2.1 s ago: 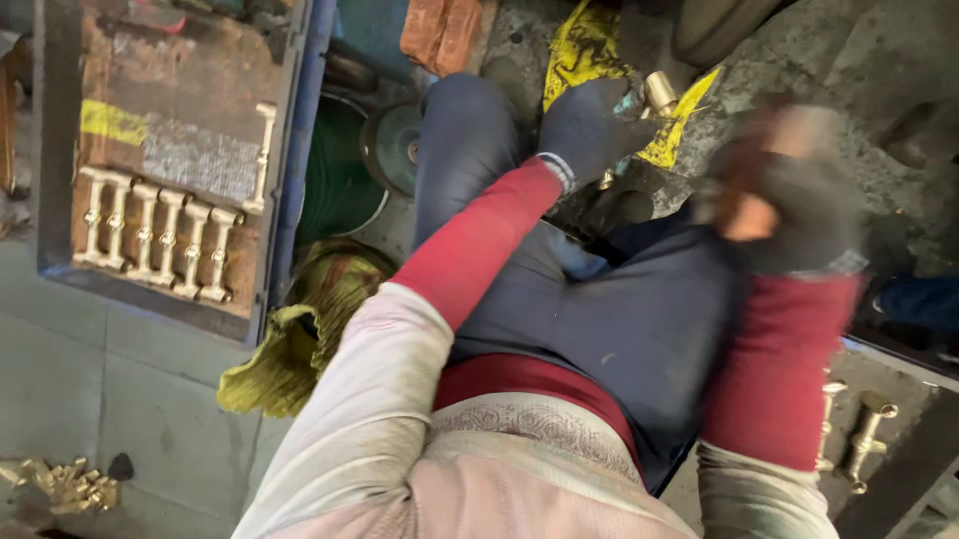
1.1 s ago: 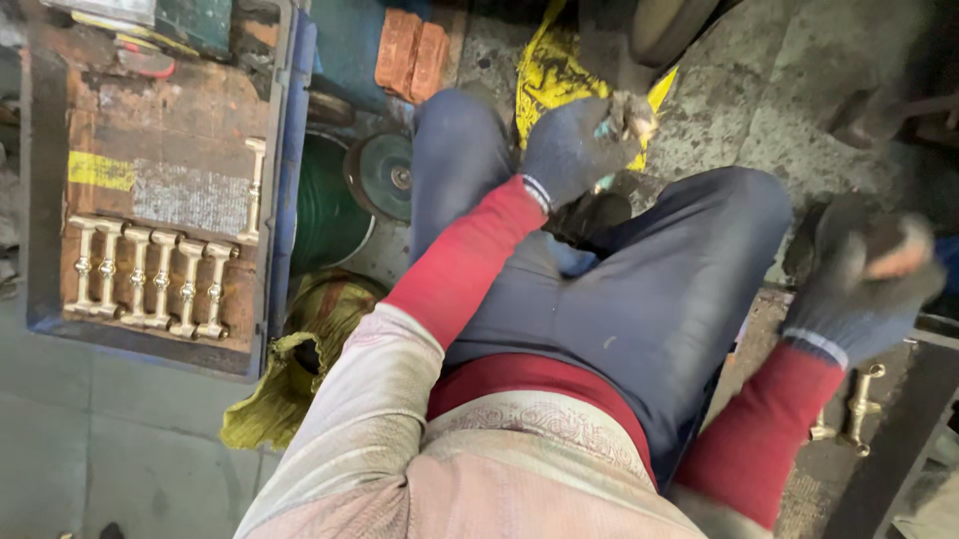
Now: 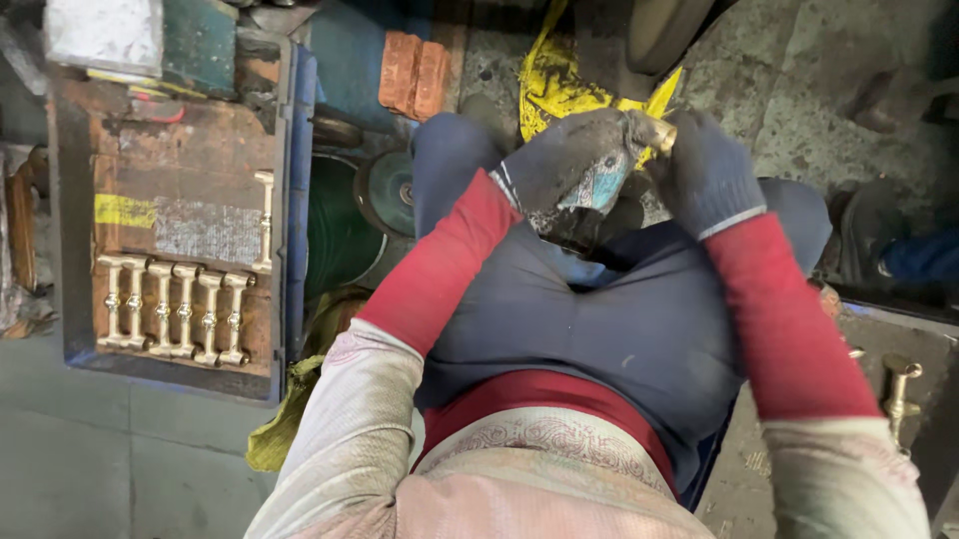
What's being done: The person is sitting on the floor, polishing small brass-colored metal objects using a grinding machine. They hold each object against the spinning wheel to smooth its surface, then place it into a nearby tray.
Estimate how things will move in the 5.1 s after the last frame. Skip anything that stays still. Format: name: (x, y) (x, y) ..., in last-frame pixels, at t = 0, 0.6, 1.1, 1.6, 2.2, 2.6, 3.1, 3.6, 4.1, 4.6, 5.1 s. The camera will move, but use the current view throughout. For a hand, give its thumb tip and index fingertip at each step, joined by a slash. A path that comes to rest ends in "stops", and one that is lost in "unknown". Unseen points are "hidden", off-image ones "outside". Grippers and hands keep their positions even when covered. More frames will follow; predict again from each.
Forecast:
brass T-ended pipe fitting: (647, 147) (653, 131) (639, 152) (610, 173) (603, 141) (601, 140) (638, 199) (651, 128) (648, 140) (643, 143) (619, 169)
teal patterned rag: (598, 184) (622, 166) (613, 167) (601, 164) (579, 146) (574, 138) (592, 194) (618, 172) (622, 178) (619, 168) (609, 167)
left hand: (618, 138)/(650, 137) (628, 126)/(636, 122) (620, 126)/(620, 130) (614, 125)/(616, 124) (594, 109)/(600, 124) (578, 92)/(593, 109) (629, 163)/(643, 125) (626, 126)/(641, 117) (630, 138)/(636, 133) (625, 132)/(619, 129) (619, 127)/(623, 131)
right hand: (659, 162)/(657, 126) (670, 130)/(675, 116) (622, 174)/(624, 162) (581, 185)/(583, 157) (592, 127)/(581, 131) (591, 129)/(585, 129) (624, 202)/(605, 204) (658, 134)/(671, 108) (650, 142)/(671, 113) (627, 172)/(636, 166) (591, 182)/(589, 139)

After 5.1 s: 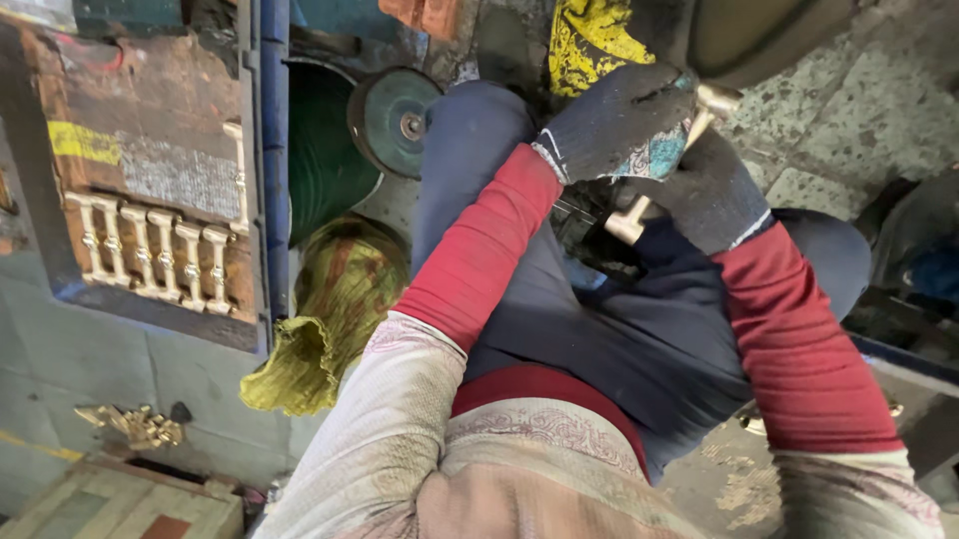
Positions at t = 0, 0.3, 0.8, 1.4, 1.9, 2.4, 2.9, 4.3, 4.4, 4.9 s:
brass T-ended pipe fitting: (671, 162) (655, 173) (653, 151) (649, 123) (714, 101) (717, 99) (671, 154) (684, 196) (692, 176) (709, 93)
teal patterned rag: (659, 153) (643, 148) (627, 134) (613, 120) (652, 151) (657, 150) (663, 146) (626, 194) (638, 185) (664, 143)
left hand: (685, 107)/(687, 109) (670, 128)/(681, 99) (659, 91)/(667, 107) (652, 59)/(657, 93) (670, 105)/(693, 97) (683, 93)/(687, 105) (680, 99)/(684, 94) (669, 173)/(704, 128) (682, 161)/(711, 120) (681, 101)/(703, 90)
right hand: (635, 178)/(643, 118) (640, 166)/(632, 136) (627, 163)/(630, 145) (648, 96)/(637, 104) (697, 114)/(719, 81) (729, 101)/(737, 93) (633, 162)/(648, 115) (691, 168)/(656, 168) (689, 176)/(680, 157) (715, 85)/(744, 63)

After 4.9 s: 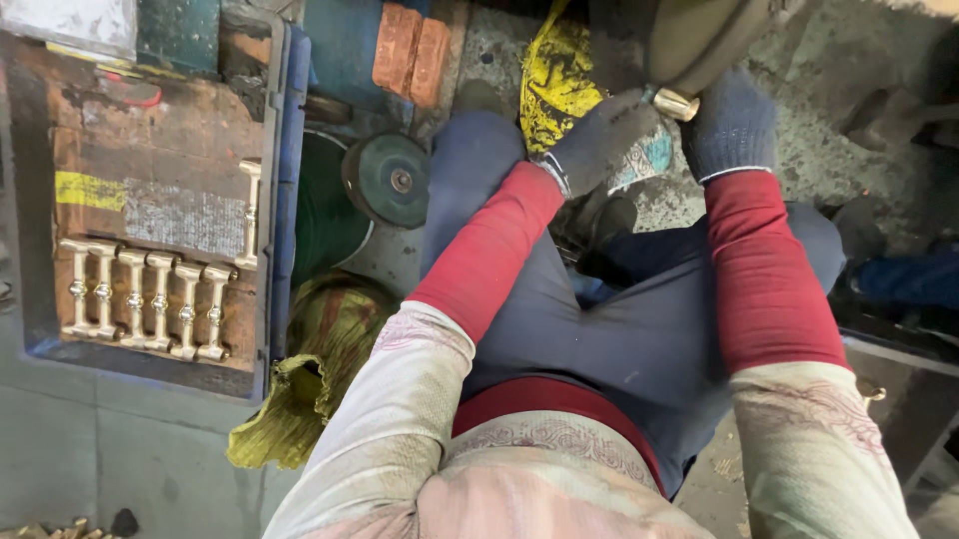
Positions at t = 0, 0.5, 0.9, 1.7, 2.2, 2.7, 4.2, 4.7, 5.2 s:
brass T-ended pipe fitting: (676, 114) (676, 123) (657, 139) (632, 151) (655, 147) (748, 238) (637, 149) (622, 132) (658, 139)
orange polishing compound bar: hidden hidden (802, 326) (802, 326) (802, 326) (802, 326) (833, 310) (665, 144) (883, 219)
teal patterned rag: (644, 157) (648, 163) (638, 157) (610, 146) (609, 143) (602, 139) (619, 183) (607, 173) (627, 184)
left hand: (654, 120)/(671, 112) (658, 120)/(654, 128) (651, 111)/(653, 116) (638, 106)/(643, 109) (637, 104)/(640, 115) (611, 139)/(635, 117) (653, 152)/(641, 142) (630, 119)/(626, 123) (659, 170)/(650, 139)
right hand: (679, 109)/(699, 89) (677, 128)/(696, 119) (621, 173)/(643, 127) (598, 195)/(604, 155) (626, 190)/(633, 149) (740, 237)/(716, 199) (787, 287)/(856, 289) (660, 126)/(640, 136) (865, 211)/(885, 204)

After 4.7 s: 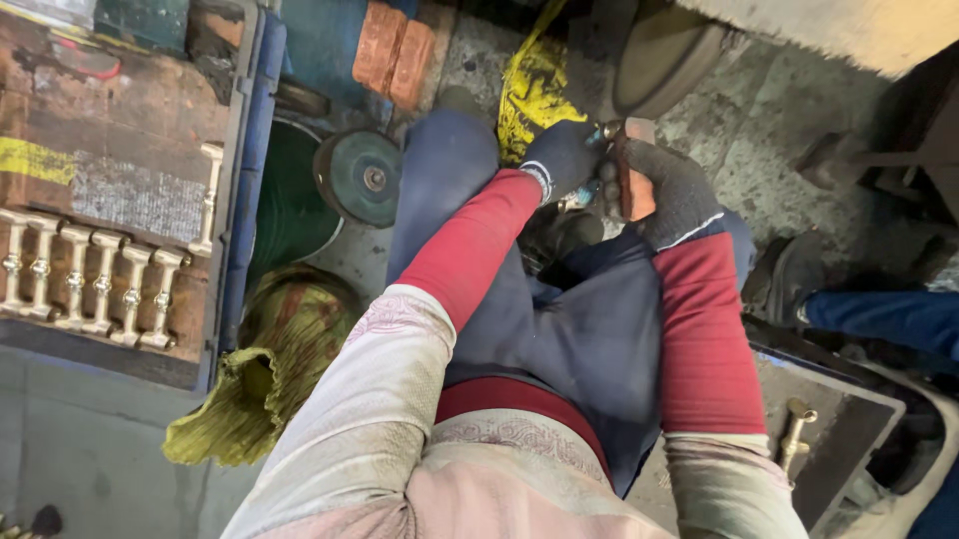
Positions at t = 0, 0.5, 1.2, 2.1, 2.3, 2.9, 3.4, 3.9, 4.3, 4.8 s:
brass T-ended pipe fitting: (596, 157) (630, 165) (704, 243) (652, 145) (646, 149) (633, 168) (601, 203) (598, 193) (597, 186) (634, 222)
orange polishing compound bar: (638, 169) (828, 246) (779, 405) hidden hidden hidden hidden hidden hidden hidden
teal patterned rag: (581, 195) (601, 205) (645, 266) (608, 191) (608, 194) (606, 197) (595, 195) (581, 178) (576, 181) (596, 217)
left hand: (605, 146)/(600, 150) (632, 193)/(623, 164) (689, 257)/(706, 207) (623, 148)/(636, 140) (621, 154)/(630, 153) (617, 159)/(613, 159) (611, 157)/(609, 164) (598, 146)/(602, 168) (597, 162)/(601, 152) (632, 188)/(645, 173)
right hand: (633, 153)/(614, 161) (812, 240)/(828, 234) (652, 276)/(677, 227) (652, 154)/(663, 126) (659, 154)/(662, 133) (618, 195)/(619, 190) (579, 207)/(583, 183) (602, 169)/(587, 171) (607, 155)/(587, 156) (641, 213)/(617, 207)

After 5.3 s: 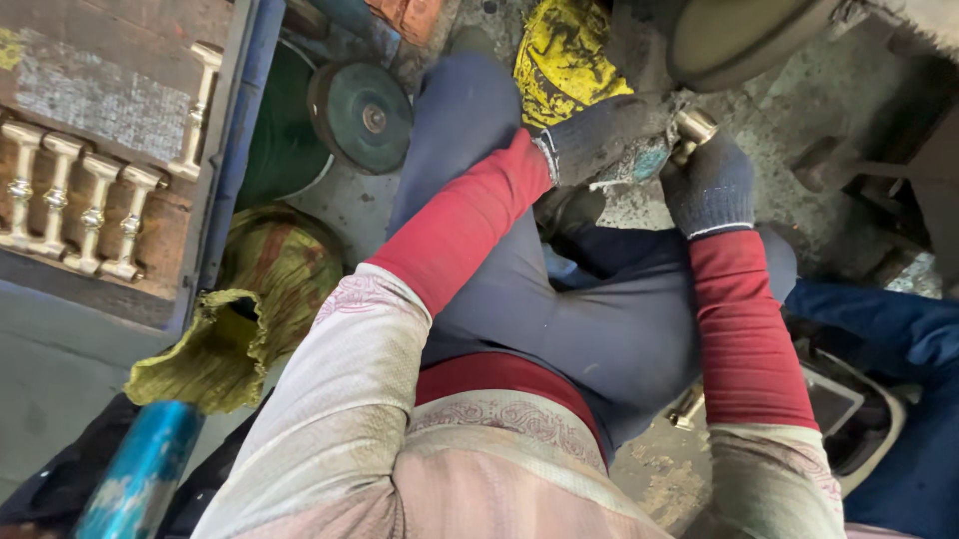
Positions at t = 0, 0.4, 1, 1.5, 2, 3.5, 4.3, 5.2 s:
brass T-ended pipe fitting: (686, 141) (690, 123) (681, 131) (634, 167) (632, 169) (678, 141) (662, 158) (642, 147)
teal patterned rag: (638, 163) (644, 160) (639, 165) (632, 162) (626, 153) (625, 175) (647, 166) (594, 142)
left hand: (668, 123)/(686, 127) (671, 112)/(669, 129) (667, 122)/(664, 118) (659, 113)/(656, 111) (644, 145)/(661, 124) (653, 135)/(661, 135) (673, 130)/(662, 124) (643, 96)/(639, 110)
right hand: (675, 153)/(679, 121) (687, 129)/(701, 108) (624, 167)/(630, 134) (598, 175)/(611, 135) (592, 185)/(603, 159) (658, 157)/(659, 135) (617, 184)/(643, 139) (645, 146)/(635, 147)

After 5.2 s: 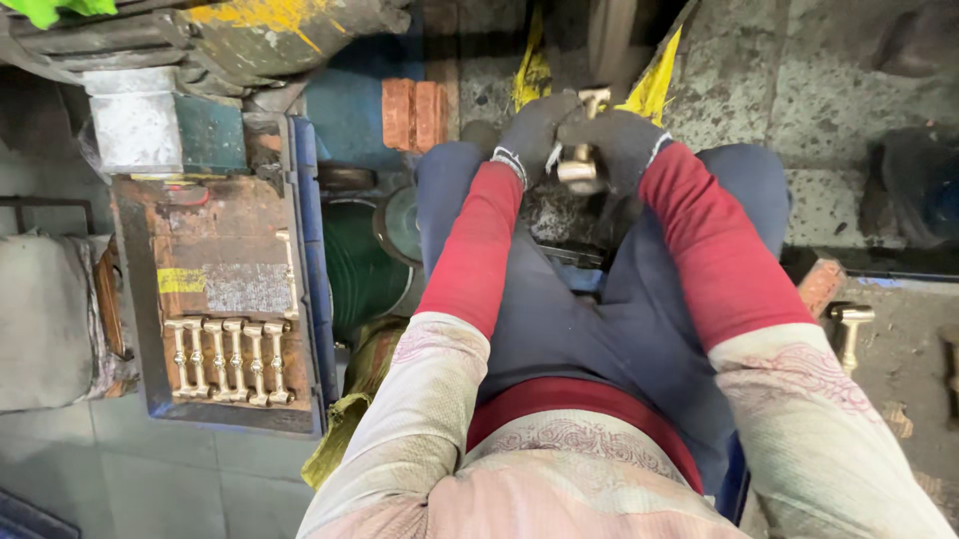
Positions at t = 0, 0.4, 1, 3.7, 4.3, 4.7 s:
brass T-ended pipe fitting: (584, 138) (611, 117) (625, 152) hidden (898, 378) (898, 378)
brass T-ended pipe fitting: (289, 274) (289, 274) (289, 274) (464, 203) (598, 125) (596, 136)
orange polishing compound bar: (818, 287) (818, 287) (818, 287) (915, 272) (616, 149) (721, 153)
teal patterned rag: (554, 154) (590, 164) (593, 153) (477, 256) (591, 131) (586, 190)
left hand: (571, 98)/(581, 109) (608, 129)/(612, 117) (608, 108)/(615, 115) (465, 222)/(441, 194) (598, 134)/(594, 125) (608, 149)/(594, 127)
right hand: (564, 139)/(564, 143) (628, 138)/(630, 121) (612, 160)/(619, 139) (858, 194)/(858, 193) (610, 141)/(607, 147) (712, 132)/(712, 131)

